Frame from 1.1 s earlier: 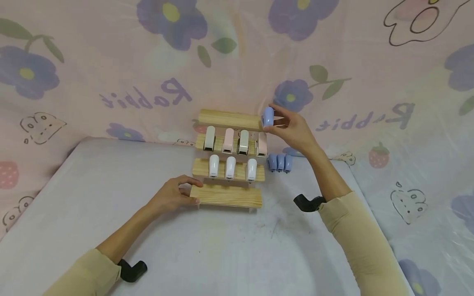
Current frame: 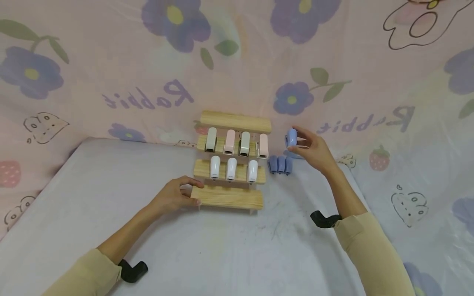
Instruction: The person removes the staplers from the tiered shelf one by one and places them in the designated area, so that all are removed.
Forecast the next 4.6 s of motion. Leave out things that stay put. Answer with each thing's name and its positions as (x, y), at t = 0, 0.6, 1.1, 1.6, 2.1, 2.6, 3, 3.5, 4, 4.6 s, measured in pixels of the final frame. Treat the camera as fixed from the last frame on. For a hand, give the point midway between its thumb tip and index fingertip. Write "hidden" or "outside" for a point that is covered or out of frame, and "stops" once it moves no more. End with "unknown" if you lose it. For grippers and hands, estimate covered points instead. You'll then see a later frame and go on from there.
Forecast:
blue stapler: (291, 138) (297, 150) (300, 157) (298, 163) (295, 166) (296, 166) (295, 167) (295, 167) (295, 167) hidden
right hand: (293, 137) (300, 149) (302, 157) (300, 162) (298, 165) (298, 166) (300, 157) (297, 149) (293, 148) (280, 146)

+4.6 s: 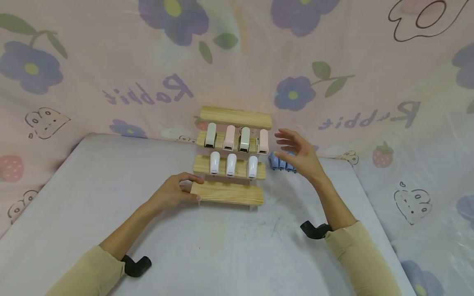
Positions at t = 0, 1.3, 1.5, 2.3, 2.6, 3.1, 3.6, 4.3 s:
pink stapler: (263, 141) (263, 140) (264, 141) (282, 146) (284, 151) (285, 161) (282, 167) (277, 175)
right hand: (280, 142) (265, 141) (266, 142) (284, 146) (285, 151) (287, 160) (284, 167) (279, 175)

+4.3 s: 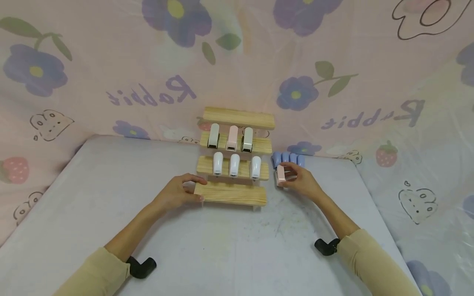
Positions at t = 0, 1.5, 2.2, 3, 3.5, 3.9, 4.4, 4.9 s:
right hand: (282, 175) (290, 167) (291, 154) (277, 139) (265, 139) (258, 138) (249, 138) (250, 138)

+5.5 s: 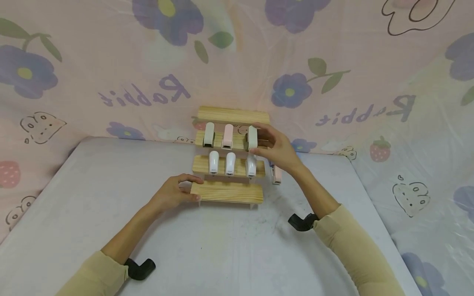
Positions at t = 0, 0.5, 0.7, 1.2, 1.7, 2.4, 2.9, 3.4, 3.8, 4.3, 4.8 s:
pale green stapler: (252, 138) (262, 140) (266, 142) (278, 146) (285, 155) (289, 165) (288, 171) (286, 175) stops
right hand: (253, 137) (264, 139) (268, 140) (281, 144) (288, 154) (292, 164) (291, 169) (288, 174) (288, 174) (295, 168) (296, 159)

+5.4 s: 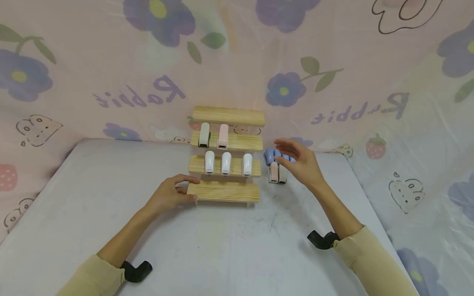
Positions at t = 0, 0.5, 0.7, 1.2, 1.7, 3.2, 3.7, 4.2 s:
pink stapler: (223, 136) (223, 136) (223, 136) (223, 136) (223, 136) (226, 136) (233, 136) (245, 137)
right hand: (279, 150) (264, 143) (259, 141) (247, 137) (235, 134) (226, 135) (233, 134) (247, 137)

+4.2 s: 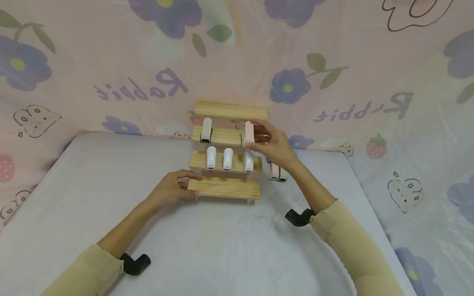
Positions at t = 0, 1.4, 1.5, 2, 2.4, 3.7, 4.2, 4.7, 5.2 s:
pink stapler: (248, 134) (274, 141) (275, 142) (283, 149) (289, 155) (293, 169) stops
right hand: (250, 133) (276, 140) (277, 141) (286, 148) (291, 155) (296, 168) stops

